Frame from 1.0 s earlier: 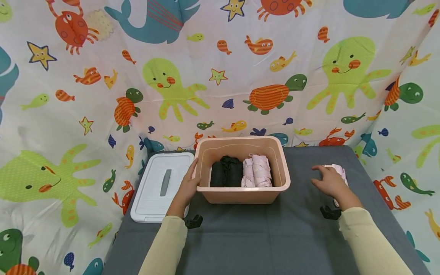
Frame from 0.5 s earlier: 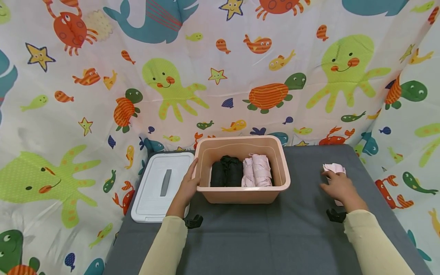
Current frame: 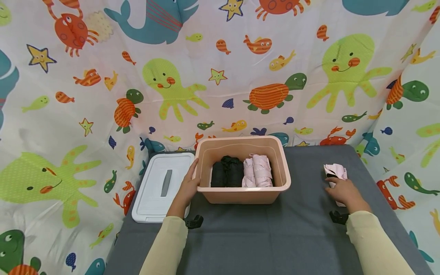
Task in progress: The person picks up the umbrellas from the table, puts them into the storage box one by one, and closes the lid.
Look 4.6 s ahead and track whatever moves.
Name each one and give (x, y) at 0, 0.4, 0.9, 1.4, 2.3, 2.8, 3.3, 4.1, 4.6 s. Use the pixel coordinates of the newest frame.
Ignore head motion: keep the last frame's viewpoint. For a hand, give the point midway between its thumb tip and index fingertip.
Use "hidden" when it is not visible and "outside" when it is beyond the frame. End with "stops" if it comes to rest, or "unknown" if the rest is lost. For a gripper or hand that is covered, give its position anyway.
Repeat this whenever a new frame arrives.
folded pink umbrella: (338, 182) (338, 181) (337, 181) (338, 181) (330, 184) (323, 177) (315, 169) (301, 157) (287, 149)
right hand: (327, 185) (327, 185) (328, 184) (330, 185) (324, 179) (317, 172) (311, 165) (298, 155) (284, 150)

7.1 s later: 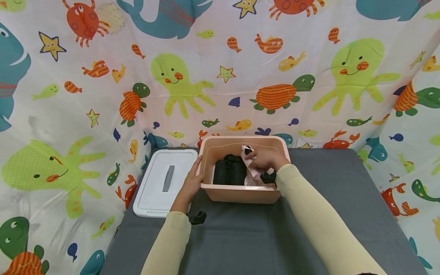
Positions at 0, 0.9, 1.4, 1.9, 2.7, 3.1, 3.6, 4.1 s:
left hand: (205, 164) (205, 164) (196, 161) (182, 169) (170, 178) (169, 179) (170, 179) (167, 180)
right hand: (249, 162) (257, 160) (263, 159) (272, 169) (277, 186) (281, 192) stops

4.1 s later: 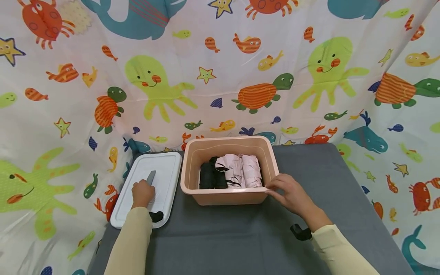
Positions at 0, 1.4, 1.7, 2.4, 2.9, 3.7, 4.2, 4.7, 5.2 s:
white lid with gray handle: (148, 186) (140, 166) (145, 162) (162, 160) (170, 162) (186, 161) (197, 160) (209, 160) (218, 159)
left hand: (150, 186) (140, 165) (145, 162) (160, 161) (168, 161) (185, 159) (197, 158) (209, 157) (217, 157)

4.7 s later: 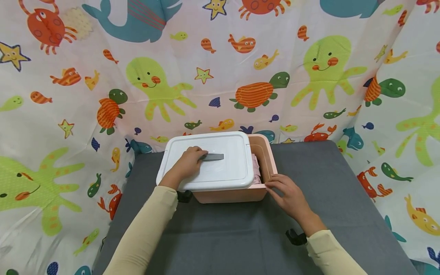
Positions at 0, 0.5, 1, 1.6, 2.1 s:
white lid with gray handle: (207, 158) (216, 158) (225, 158) (229, 158) (229, 159)
left hand: (208, 156) (215, 155) (223, 155) (229, 156) (229, 156)

